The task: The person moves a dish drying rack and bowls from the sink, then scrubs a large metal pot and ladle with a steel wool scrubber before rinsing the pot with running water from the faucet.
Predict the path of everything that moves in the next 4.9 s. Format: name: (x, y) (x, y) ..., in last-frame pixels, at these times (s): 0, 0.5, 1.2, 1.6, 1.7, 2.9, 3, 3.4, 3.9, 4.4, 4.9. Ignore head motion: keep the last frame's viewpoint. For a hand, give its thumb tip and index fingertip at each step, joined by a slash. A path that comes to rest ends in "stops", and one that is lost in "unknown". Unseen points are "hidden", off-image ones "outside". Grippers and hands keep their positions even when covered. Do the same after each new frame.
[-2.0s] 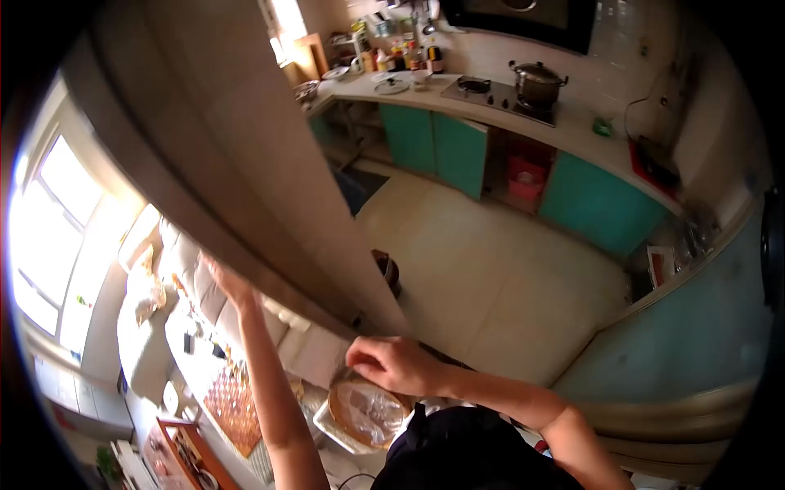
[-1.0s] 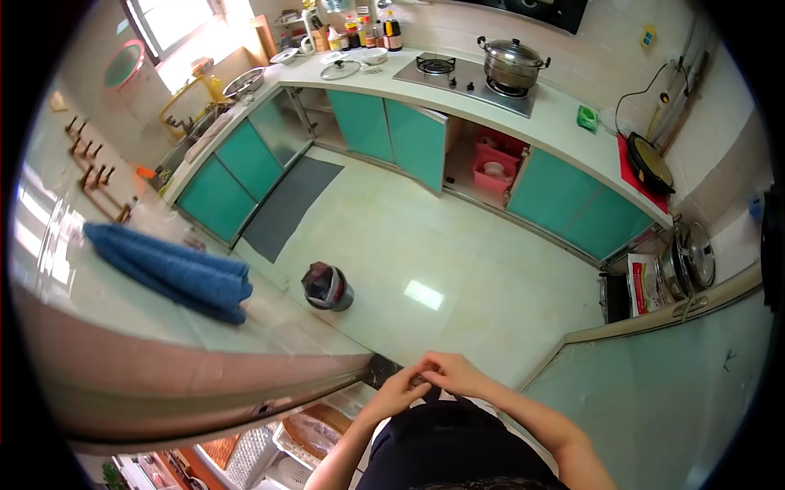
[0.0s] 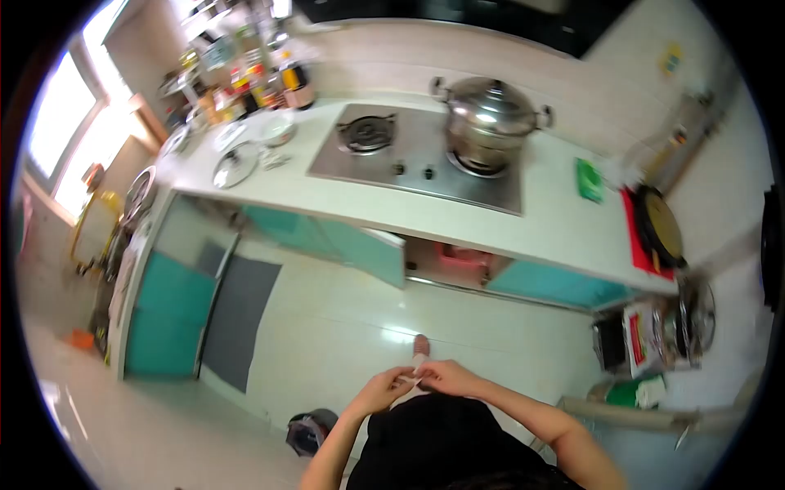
glass pot lid with black knob: (237, 164) (237, 164) (237, 164) (237, 164) (237, 163) (201, 149) stops
white bowl: (276, 129) (276, 129) (276, 129) (276, 129) (276, 129) (276, 129) (278, 127) (265, 121) (252, 121) stops
crumpled white rag: (275, 159) (275, 159) (275, 159) (268, 153) (265, 152) (225, 135) (225, 135) (231, 149) (218, 148) (210, 153) (214, 157)
left hand: (412, 381)/(413, 368) (338, 260)/(341, 256) (229, 195)/(230, 193) (226, 157)/(226, 143) (230, 158)/(232, 146) (200, 136)/(202, 126) (213, 139)/(216, 127) (227, 158)/(233, 150) (202, 159)/(207, 148) (169, 186)/(170, 180) (126, 226)/(123, 220)
right hand: (423, 381)/(420, 375) (340, 263)/(346, 256) (264, 165)/(260, 156) (265, 157)/(266, 153) (260, 156)/(262, 151) (256, 134)/(262, 141) (264, 135)/(267, 141) (257, 129)/(262, 132) (220, 149)/(227, 136) (205, 152)/(205, 140) (142, 197)/(149, 198)

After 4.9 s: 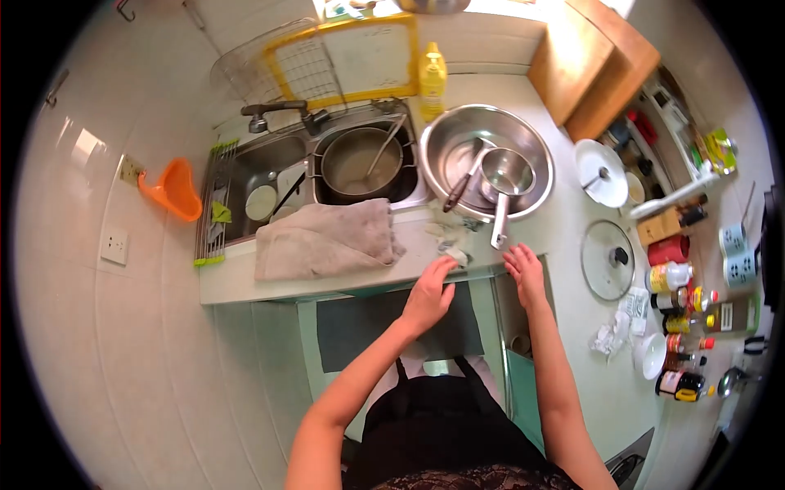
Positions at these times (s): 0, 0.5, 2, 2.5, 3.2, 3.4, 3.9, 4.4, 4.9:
steel basin with scoop and spatula: (486, 162) (492, 152) (509, 131) (509, 131) (509, 131) (509, 131) (508, 125) (502, 117) (502, 117)
pinkish-grey towel: (328, 239) (328, 239) (316, 233) (308, 245) (301, 249) stops
grey and white patterned rag: (451, 239) (451, 239) (451, 239) (451, 239) (450, 212) (455, 220) (457, 228) stops
left hand: (452, 286)/(456, 263) (463, 178)/(442, 168) (279, 227)/(272, 216) (250, 255)/(254, 245) (396, 236)/(403, 220) (411, 185)/(416, 166) (450, 91)/(438, 81) (448, 105)/(435, 99) (331, 38)/(326, 19)
right hand: (519, 248)/(517, 244) (518, 201)/(517, 201) (362, 214)/(378, 187) (349, 241)/(363, 234) (460, 229)/(456, 210) (458, 208)/(463, 192) (504, 160)/(510, 167) (487, 150)/(486, 154) (404, 36)/(416, 25)

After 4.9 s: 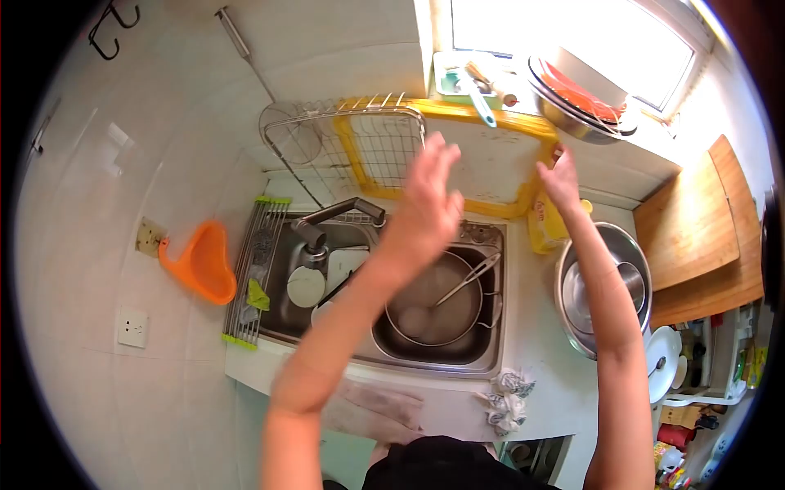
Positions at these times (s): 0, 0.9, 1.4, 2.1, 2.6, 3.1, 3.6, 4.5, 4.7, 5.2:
yellow dish soap bottle: (546, 224) (546, 224) (546, 224) (546, 224) (546, 224) (546, 224) (546, 224) (558, 207) (548, 204) (464, 175)
wire dish rack: (350, 153) (337, 166) (345, 143) (340, 145) (353, 142) stops
white tray with yellow rim: (451, 159) (446, 162) (485, 117) (514, 93) (550, 166) (490, 264) (430, 320) (395, 354) (389, 357) (389, 359)
left hand: (454, 195)/(452, 149) (296, 144)/(311, 123) (313, 107)/(330, 88) (303, 110)/(314, 104) (344, 94)/(345, 64) (397, 361)/(355, 310) (390, 402)/(377, 380) (355, 428)/(336, 407) (351, 428)/(335, 409) (350, 431)/(332, 413)
right hand: (538, 162)/(555, 145) (538, 156)/(557, 141) (625, 197)/(643, 184) (673, 223)/(685, 208) (660, 327)/(673, 309) (548, 404)/(551, 398) (605, 393)/(595, 386) (551, 230)/(577, 200) (551, 220)/(569, 191) (472, 190)/(481, 163)

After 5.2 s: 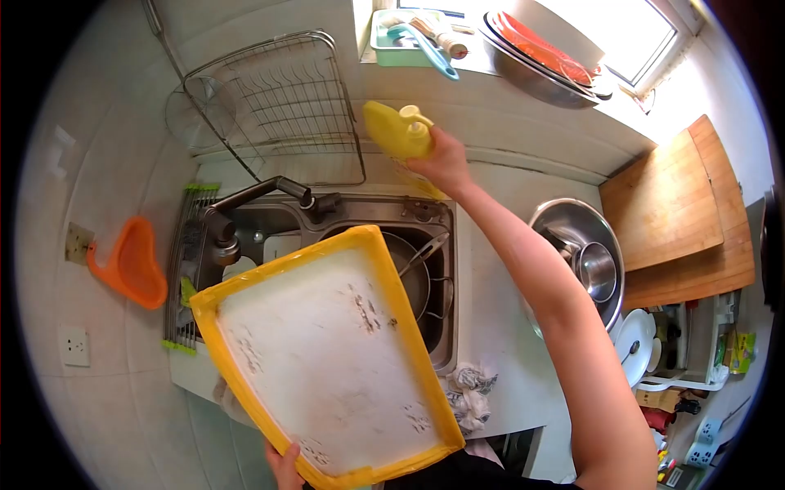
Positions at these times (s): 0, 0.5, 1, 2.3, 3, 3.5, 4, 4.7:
steel basin with scoop and spatula: (574, 266) (574, 266) (574, 266) (621, 318) (600, 316) (609, 329) (616, 334) (615, 443)
grey and white patterned rag: (470, 394) (470, 394) (470, 394) (470, 394) (475, 402) (429, 423) stops
yellow dish soap bottle: (402, 143) (366, 140) (368, 151) stops
white tray with yellow rim: (328, 360) (326, 366) (353, 351) (528, 285) (516, 288) (518, 280) (497, 302) (529, 300)
left hand: (294, 445)/(274, 424) (296, 447)/(274, 425) (304, 434)/(285, 410) (479, 317)/(478, 294) (477, 412)/(470, 390) (496, 389)/(506, 372) (486, 408)/(504, 393) (518, 433)/(511, 415)
right hand: (409, 159)/(420, 127) (355, 153)/(382, 124) (522, 342)/(514, 334) (622, 387)/(622, 387) (608, 379)/(605, 376) (614, 390)/(614, 392) (603, 393)/(601, 389) (556, 467)/(557, 455)

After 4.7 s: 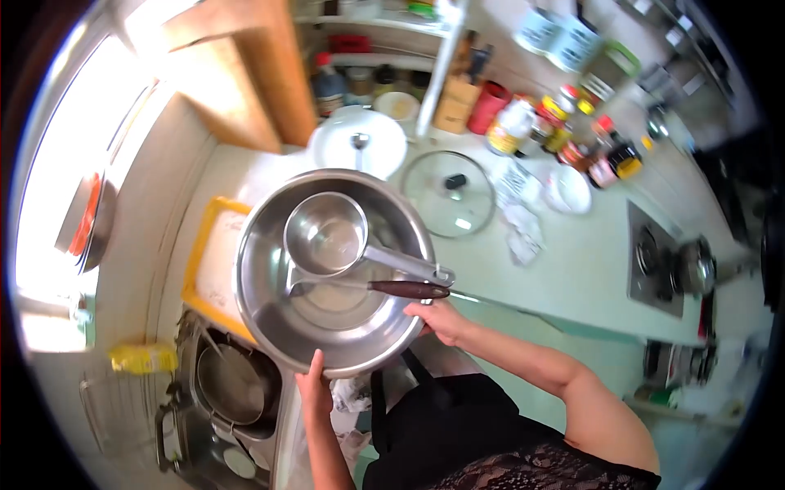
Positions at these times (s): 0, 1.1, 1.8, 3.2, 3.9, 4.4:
steel basin with scoop and spatula: (334, 272) (612, 276) (597, 265) stops
long steel ladle: (216, 349) (216, 349) (216, 349) (216, 349) (230, 390) (226, 437)
left hand: (316, 353)/(313, 343) (578, 295)/(570, 296) (444, 387)/(437, 374) (188, 440)/(174, 432) (270, 417)/(265, 411) (273, 418)/(275, 414)
right hand: (406, 308)/(399, 298) (610, 320)/(605, 320) (482, 363)/(474, 356) (167, 392)/(167, 394) (226, 351)/(217, 348) (255, 408)/(262, 404)

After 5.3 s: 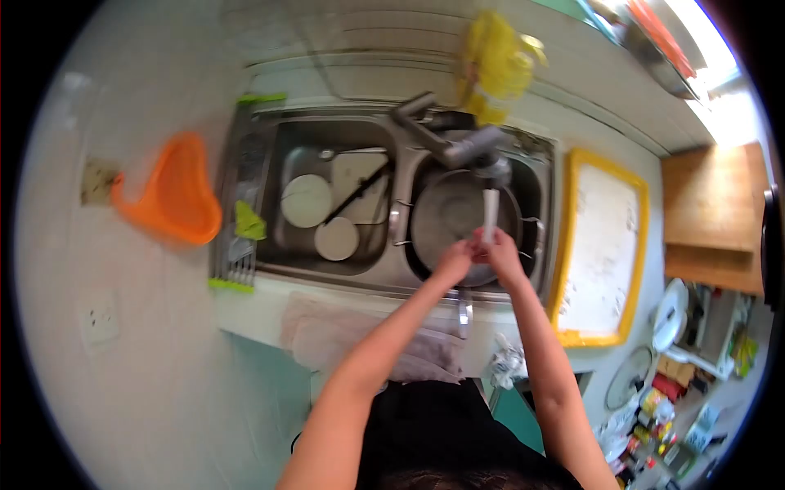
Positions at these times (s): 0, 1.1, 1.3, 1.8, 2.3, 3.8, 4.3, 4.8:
grey swivel faucet: (456, 145) (456, 145) (456, 145) (444, 151) (456, 133) (478, 142) stops
long steel ladle: (464, 300) (464, 300) (464, 300) (464, 300) (464, 300) (445, 245) (442, 234) (434, 244)
steel wool scrubber: (254, 153) (454, 216) (498, 239) (507, 178) (490, 111) (462, 221) (438, 250) (486, 216)
left hand: (470, 249)/(472, 246) (451, 238)/(452, 210) (490, 263)/(495, 241) (477, 179)/(470, 163) (457, 153)/(459, 140) (442, 278)/(439, 259) (405, 283)/(422, 253) (390, 284)/(414, 257)
right hand: (481, 235)/(478, 236) (475, 255)/(479, 241) (494, 244)/(505, 224) (504, 190)/(515, 171) (482, 117)/(495, 106) (468, 224)/(462, 210) (446, 254)/(436, 238) (488, 221)/(480, 213)

